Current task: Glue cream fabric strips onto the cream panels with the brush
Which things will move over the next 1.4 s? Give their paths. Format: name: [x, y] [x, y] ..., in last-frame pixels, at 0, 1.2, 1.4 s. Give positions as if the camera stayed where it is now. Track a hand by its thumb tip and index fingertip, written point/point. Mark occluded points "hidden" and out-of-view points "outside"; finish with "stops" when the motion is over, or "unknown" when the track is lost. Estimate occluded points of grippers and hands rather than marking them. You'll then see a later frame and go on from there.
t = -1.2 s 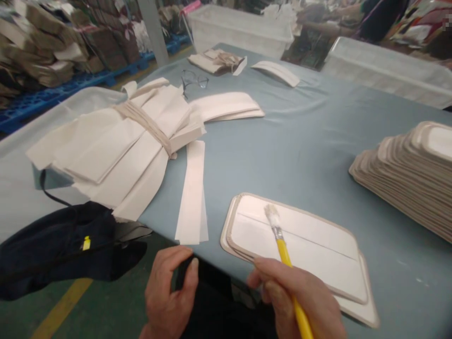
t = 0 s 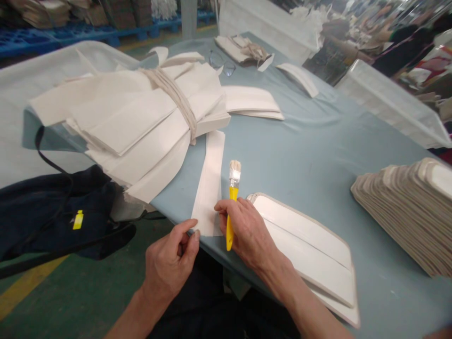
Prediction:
yellow-handled glue brush: [232, 203] [241, 236] [240, 241]
right hand: [229, 216]/[214, 213] [204, 258]/[216, 250] [219, 247]/[217, 249]

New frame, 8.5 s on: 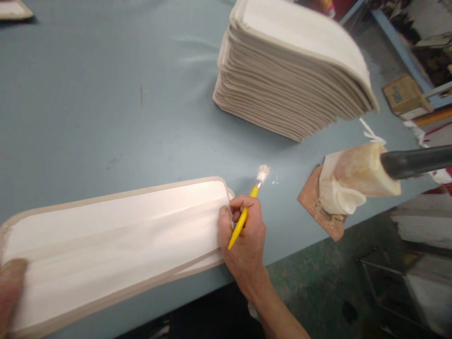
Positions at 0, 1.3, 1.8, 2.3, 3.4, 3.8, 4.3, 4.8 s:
yellow-handled glue brush: [249, 205] [262, 198] [252, 192] [248, 191] [245, 188] [246, 186] stops
cream fabric strip: [127, 247] [141, 230] [140, 229] [141, 233] [137, 236] [129, 237] [130, 236] [125, 237]
right hand: [228, 209]/[230, 207] [240, 202]/[240, 198] [220, 198]/[230, 190] [226, 197]/[228, 190] [225, 195]/[225, 187] [225, 194]/[225, 188] [219, 194]/[227, 187] [221, 191]/[226, 186]

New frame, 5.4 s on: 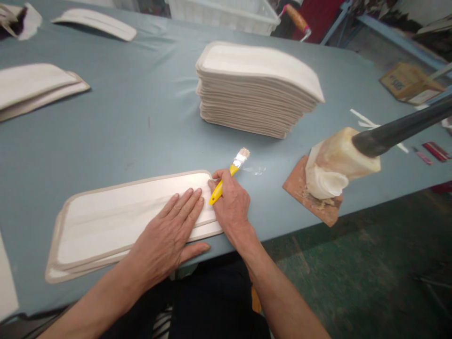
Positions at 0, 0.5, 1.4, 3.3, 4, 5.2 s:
yellow-handled glue brush: [230, 175] [232, 181] [239, 176] [158, 169] [198, 149] [225, 136]
left hand: [209, 246]/[204, 202] [227, 241]/[218, 189] [113, 252]/[83, 221] unknown
right hand: [212, 182]/[212, 179] [221, 188]/[218, 183] [210, 181]/[218, 181] [140, 186]/[145, 166] [182, 171]/[184, 156] [207, 146]/[211, 134]

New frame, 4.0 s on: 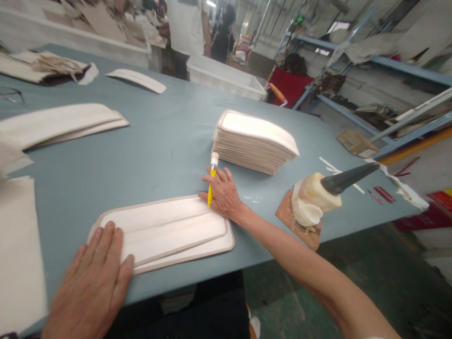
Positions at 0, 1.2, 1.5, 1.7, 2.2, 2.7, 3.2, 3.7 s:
yellow-handled glue brush: [213, 178] [235, 171] [237, 205] [233, 217] [232, 220] [235, 221] [238, 222] [243, 225]
right hand: [197, 195]/[201, 182] [221, 177]/[224, 168] [223, 212]/[224, 203] [221, 224]/[222, 213] [223, 224]/[223, 212] [225, 226]/[222, 217] [222, 226]/[220, 216] [225, 230]/[229, 229]

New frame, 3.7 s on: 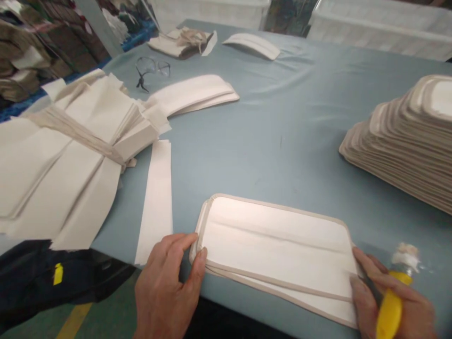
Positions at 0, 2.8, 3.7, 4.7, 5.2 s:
yellow-handled glue brush: [395, 294] [389, 285] stops
cream fabric strip: [277, 250] [286, 248] [300, 252] [305, 250] [317, 251]
left hand: [198, 248]/[196, 238] [204, 237]/[187, 225] [226, 236]/[233, 226] [277, 248]/[285, 236] [313, 256]/[317, 244]
right hand: [349, 276]/[345, 272] [360, 275]/[352, 261] [361, 276]/[358, 268] [368, 275]/[363, 271] [371, 275]/[369, 268]

